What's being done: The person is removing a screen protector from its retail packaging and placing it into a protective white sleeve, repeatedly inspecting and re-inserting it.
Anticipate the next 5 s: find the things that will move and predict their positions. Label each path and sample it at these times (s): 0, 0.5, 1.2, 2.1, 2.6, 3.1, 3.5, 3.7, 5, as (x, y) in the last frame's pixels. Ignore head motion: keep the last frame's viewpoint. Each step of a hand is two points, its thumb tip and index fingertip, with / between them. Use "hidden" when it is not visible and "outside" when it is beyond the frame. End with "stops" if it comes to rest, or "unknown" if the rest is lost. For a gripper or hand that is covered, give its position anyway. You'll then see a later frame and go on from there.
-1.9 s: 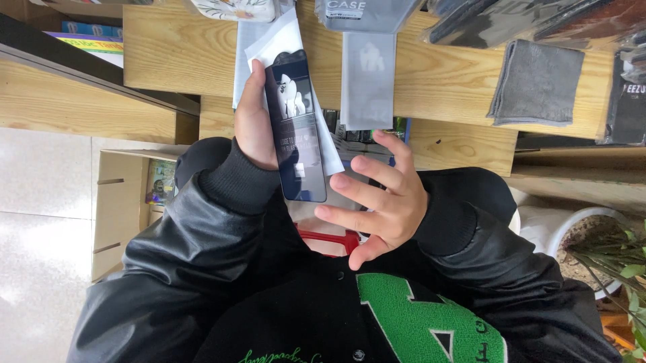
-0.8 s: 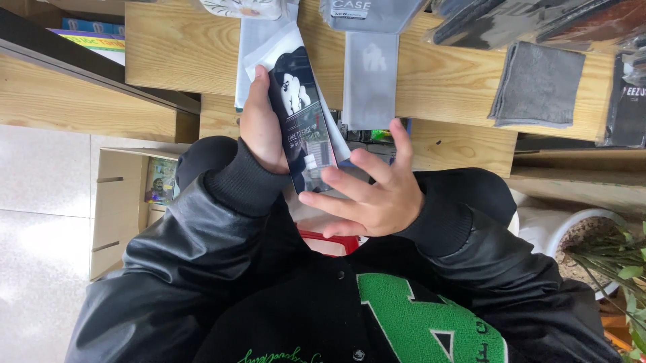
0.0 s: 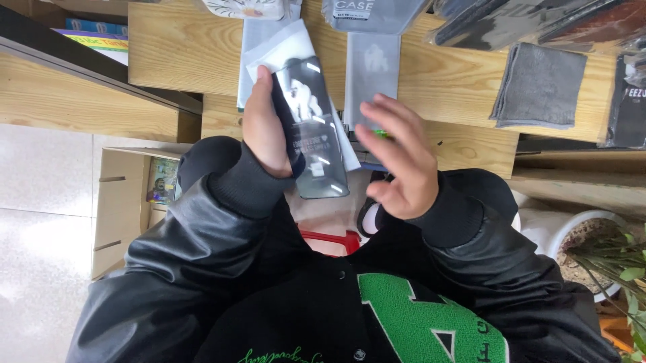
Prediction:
black glass screen protector with gorilla print: (311, 127) (330, 136) (361, 117) (414, 125) (409, 119) (372, 118) (360, 118) (357, 121) (349, 136)
white translucent sleeve: (299, 55) (307, 69) (327, 99) (337, 120) (340, 126) (332, 110) (327, 115) (327, 118) (330, 142)
left hand: (262, 69)/(308, 67) (283, 75)/(318, 90) (303, 94)/(335, 107) (323, 90)/(319, 116) (332, 96)/(330, 110) (322, 100)/(343, 78) (333, 119)/(350, 87) (350, 114)/(348, 73) (360, 112)/(358, 113)
right hand: (376, 192)/(357, 128) (331, 180)/(362, 106) (345, 159)/(396, 85) (458, 130)/(410, 76) (454, 123)/(379, 104) (376, 165)/(381, 88) (363, 162)/(376, 86) (358, 162)/(373, 85) (354, 169)/(352, 108)

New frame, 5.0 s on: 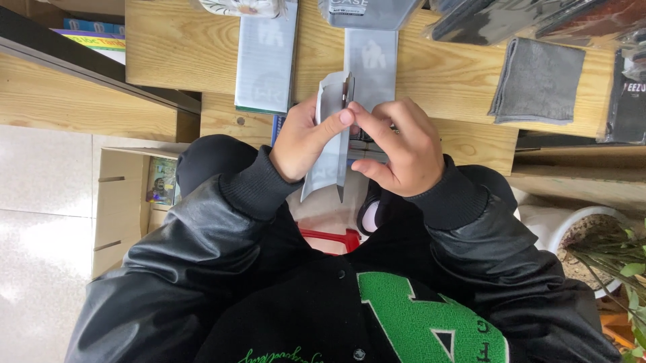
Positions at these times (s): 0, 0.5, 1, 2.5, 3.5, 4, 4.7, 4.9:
black glass screen protector with gorilla print: (345, 133) (334, 142) (325, 133) (359, 136) (373, 133) (412, 117) stops
white translucent sleeve: (327, 139) (317, 142) (311, 143) (339, 138) (327, 133) (325, 115) stops
left hand: (356, 109)/(355, 110) (335, 82)/(349, 100) (311, 74)/(322, 76) (376, 171)/(364, 86) (331, 107)/(351, 92) (315, 87)/(326, 89) (323, 89)/(328, 86) (324, 89)/(328, 84)
right hand: (351, 167)/(348, 105) (339, 208)/(326, 153) (343, 249)/(331, 203) (396, 134)/(389, 82) (386, 127)/(382, 71) (465, 92)/(387, 86) (464, 103)/(392, 112) (463, 102)/(416, 82)

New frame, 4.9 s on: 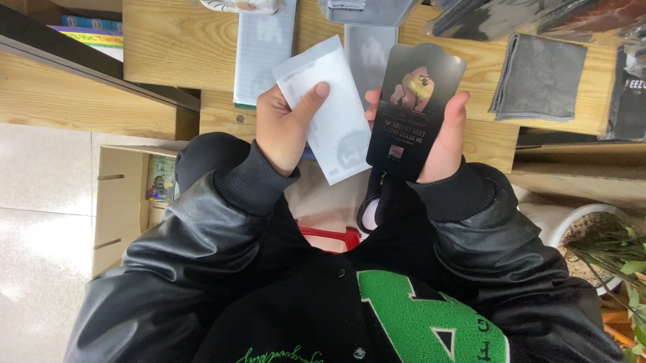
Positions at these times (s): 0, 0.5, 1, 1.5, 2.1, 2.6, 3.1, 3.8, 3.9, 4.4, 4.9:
black glass screen protector with gorilla print: (413, 113) (410, 111) (408, 114) (408, 115) (409, 115) (406, 119) (412, 118) (434, 102) (434, 99) (426, 100) (425, 97)
white translucent sleeve: (326, 111) (326, 112) (330, 117) (333, 119) (348, 126) (342, 141) (343, 145) (342, 141) (344, 139) (342, 129) (340, 128)
left hand: (323, 85)/(328, 80) (318, 82)/(323, 76) (321, 84)/(330, 81) (331, 91)/(336, 81) (352, 123)/(330, 134) (352, 126)/(358, 108) (352, 125)/(359, 117) (349, 120)/(354, 122) stops
right hand: (464, 98)/(416, 78) (462, 87)/(396, 76) (457, 88)/(402, 88) (450, 98)/(394, 90) (436, 133)/(406, 59) (433, 118)/(405, 84) (447, 104)/(398, 84) (480, 95)/(488, 45) (480, 92)/(481, 50) (473, 85)/(465, 67) (458, 79)/(464, 75)

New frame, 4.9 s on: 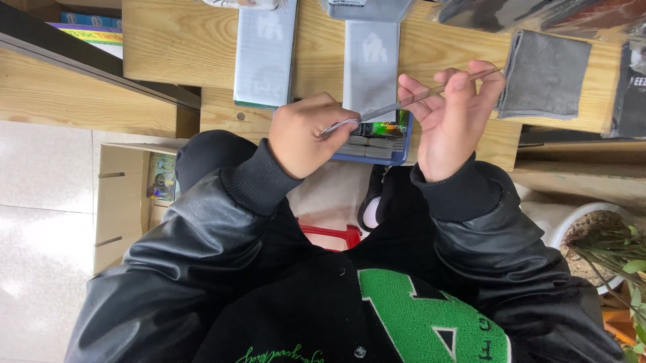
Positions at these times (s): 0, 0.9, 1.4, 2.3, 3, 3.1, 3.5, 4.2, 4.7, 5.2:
black glass screen protector with gorilla print: (428, 95) (356, 106) (355, 107) (359, 103) hidden hidden hidden hidden hidden hidden
white translucent sleeve: (341, 126) (331, 153) (333, 153) (338, 150) (346, 144) (348, 143) (344, 145) (344, 137) (332, 132) (350, 123)
left hand: (351, 119)/(356, 120) (354, 117)/(315, 133) (351, 115)/(350, 119) (345, 95)/(349, 100) (364, 118)/(362, 114) (366, 125)/(364, 121) (360, 125)/(356, 125) (352, 99)/(354, 108) (302, 68)/(305, 104) (329, 84)/(335, 93)
right hand: (462, 76)/(467, 72) (353, 135)/(375, 77) (355, 133)/(360, 89) (360, 131)/(371, 94) (369, 116)/(374, 97) (371, 116)/(377, 97) (370, 115)/(373, 110) (364, 116)/(369, 106) (325, 184)/(314, 173) (339, 154)/(330, 151)

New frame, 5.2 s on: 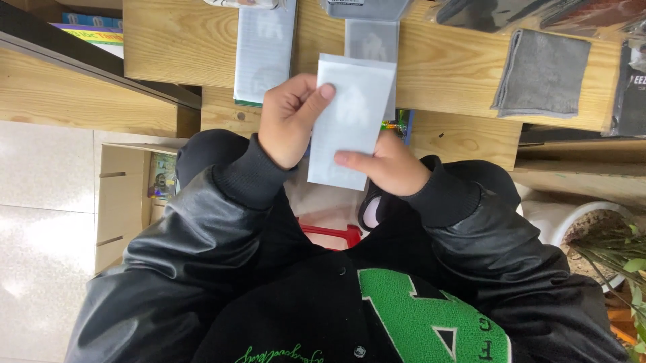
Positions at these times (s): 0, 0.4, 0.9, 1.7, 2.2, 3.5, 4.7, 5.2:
white translucent sleeve: (349, 122) (355, 143) (353, 146) (332, 107) (358, 142) (377, 74) (328, 119) (328, 121)
left hand: (328, 83)/(334, 92) (355, 113)/(356, 120) (355, 116)/(356, 124) (308, 71)/(312, 86) (354, 105)/(357, 115) (363, 148)/(355, 148) (306, 94)/(340, 48) (298, 78)/(356, 82)
right hand: (339, 153)/(330, 149) (391, 104)/(381, 116) (392, 96)/(388, 107) (329, 169)/(326, 176) (377, 109)/(369, 129) (373, 103)/(364, 120) (349, 146)/(372, 163) (312, 196)/(301, 173)

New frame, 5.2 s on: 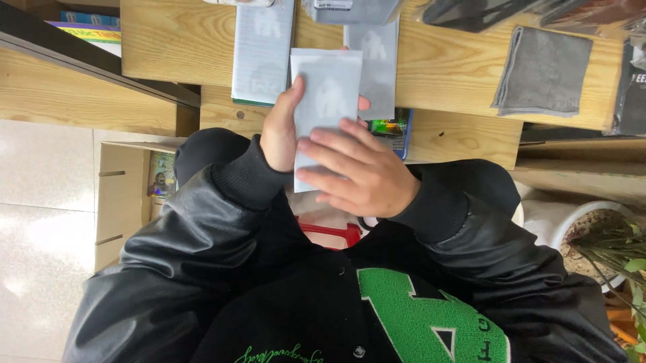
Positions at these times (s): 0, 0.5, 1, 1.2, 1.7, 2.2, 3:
white translucent sleeve: (326, 119) (329, 136) (325, 117) (331, 122) (330, 135) (330, 143) (324, 112)
left hand: (295, 76)/(354, 80) (321, 90)/(359, 79) (287, 68)/(343, 55) (301, 74)/(356, 65) (331, 93)/(368, 81) (346, 112)/(370, 89) (323, 98)/(309, 45)
right hand: (310, 195)/(299, 172) (325, 162)/(324, 115) (311, 190)/(301, 173) (315, 172)/(307, 151) (326, 155)/(321, 120) (333, 143)/(333, 99) (358, 111)/(367, 78)

